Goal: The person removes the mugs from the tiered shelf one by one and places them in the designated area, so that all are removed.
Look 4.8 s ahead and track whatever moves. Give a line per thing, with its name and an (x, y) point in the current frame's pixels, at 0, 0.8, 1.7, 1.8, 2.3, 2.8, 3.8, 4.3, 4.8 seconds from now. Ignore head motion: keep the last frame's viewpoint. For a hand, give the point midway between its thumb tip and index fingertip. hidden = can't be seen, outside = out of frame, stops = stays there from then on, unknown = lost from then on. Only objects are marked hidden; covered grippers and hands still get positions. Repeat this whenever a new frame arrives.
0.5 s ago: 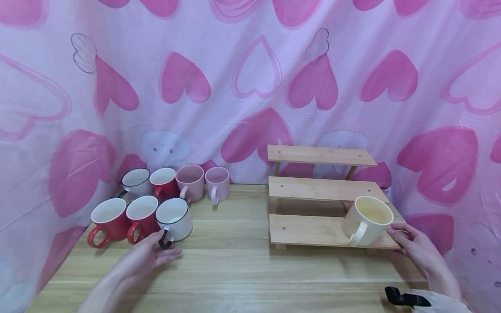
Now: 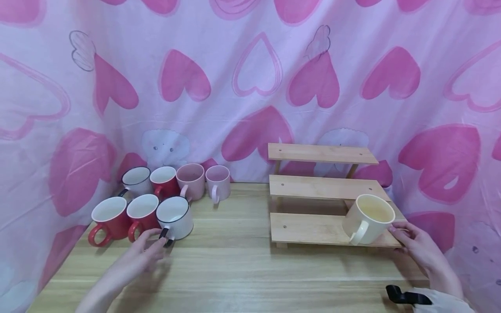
pale yellow mug: (369, 219) (369, 219) (369, 219) (369, 219) (370, 218) (370, 218) (370, 219) (365, 213) (340, 200)
left hand: (163, 236) (237, 220) (337, 223) (347, 225) (380, 233) (369, 237) (371, 240) (363, 235) (335, 225)

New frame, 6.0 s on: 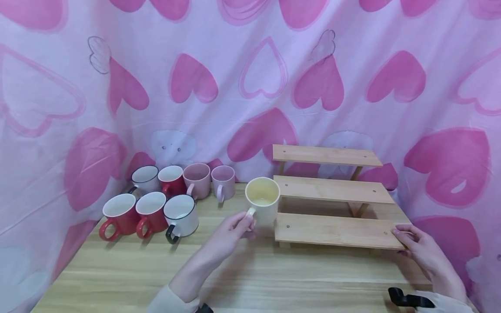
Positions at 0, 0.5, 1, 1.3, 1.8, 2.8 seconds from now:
pale yellow mug: (262, 200) (242, 205) (228, 208) (223, 208) (217, 209) (213, 209)
left hand: (254, 224) (237, 226) (225, 228) (220, 228) (215, 227) (212, 226)

